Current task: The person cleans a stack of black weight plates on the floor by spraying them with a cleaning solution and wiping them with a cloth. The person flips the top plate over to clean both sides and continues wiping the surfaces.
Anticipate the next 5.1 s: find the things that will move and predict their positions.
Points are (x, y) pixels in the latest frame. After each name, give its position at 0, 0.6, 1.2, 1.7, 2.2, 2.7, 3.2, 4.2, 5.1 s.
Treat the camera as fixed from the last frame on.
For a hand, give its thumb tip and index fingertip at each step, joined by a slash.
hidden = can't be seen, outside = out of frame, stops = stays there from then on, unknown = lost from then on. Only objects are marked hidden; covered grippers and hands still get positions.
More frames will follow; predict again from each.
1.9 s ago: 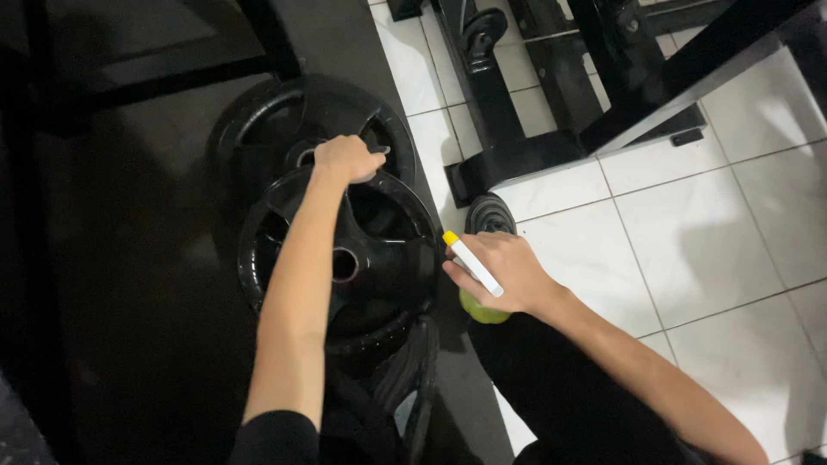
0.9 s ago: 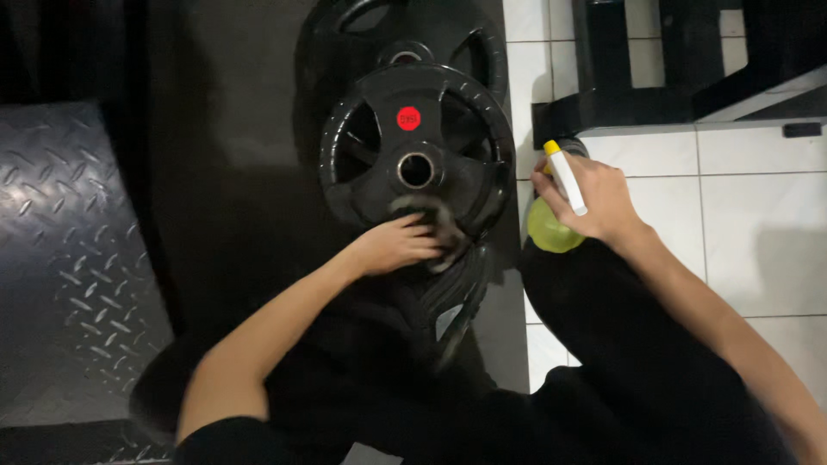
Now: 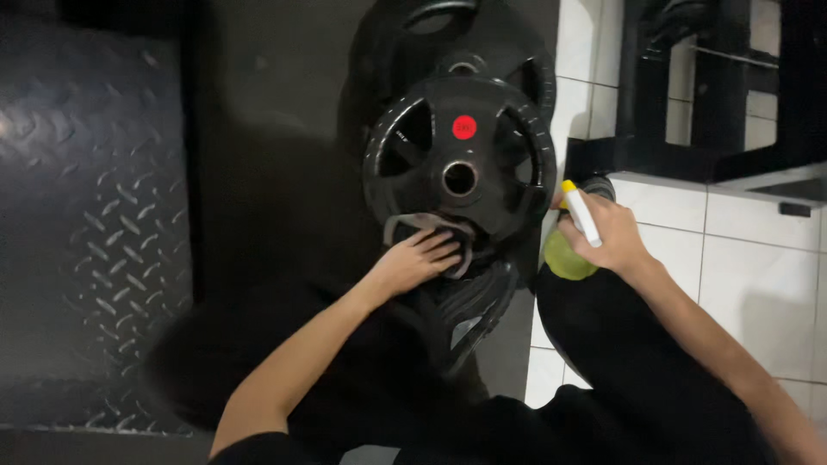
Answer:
dark round cloth with grey edge: (430, 243) (406, 134) (421, 158) (437, 157) (439, 185) (386, 145) (429, 175) (448, 179) (452, 183)
left hand: (442, 254)/(454, 243) (409, 178)/(412, 160) (435, 179)/(432, 162) (455, 175)/(458, 160) (464, 193)/(467, 188) (388, 168)/(387, 155) (455, 181)/(452, 185) (453, 214)/(461, 178) (441, 181)/(459, 178)

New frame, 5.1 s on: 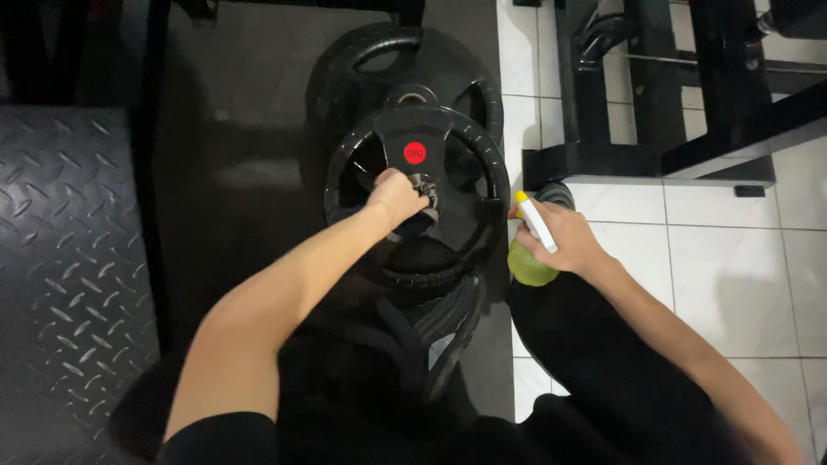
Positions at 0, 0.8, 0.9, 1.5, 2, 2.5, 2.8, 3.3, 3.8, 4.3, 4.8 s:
dark round cloth with grey edge: (415, 205) (432, 200) (430, 195) (393, 165) (410, 197) (413, 133) (409, 134) (421, 195) (415, 191) (412, 202) (417, 193)
left hand: (403, 204)/(422, 199) (420, 207)/(417, 204) (416, 211)/(410, 202) (386, 209)/(393, 176) (431, 237)/(441, 204) (406, 144)/(397, 116) (435, 176)/(439, 146) (446, 197)/(441, 146) (449, 217)/(438, 174) (438, 251)/(422, 211) (430, 231)/(427, 179)

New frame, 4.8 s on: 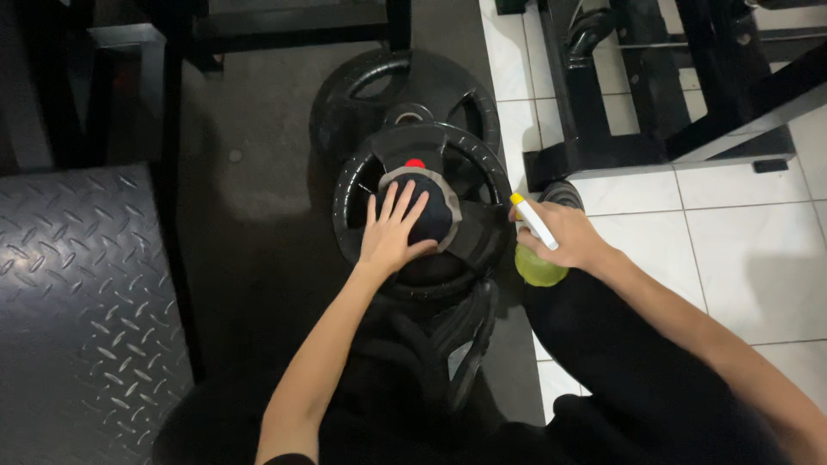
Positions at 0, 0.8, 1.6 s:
dark round cloth with grey edge: (417, 209) (413, 136) (396, 215)
left hand: (434, 244)/(425, 194) (433, 150)/(432, 123) (387, 201)/(390, 196)

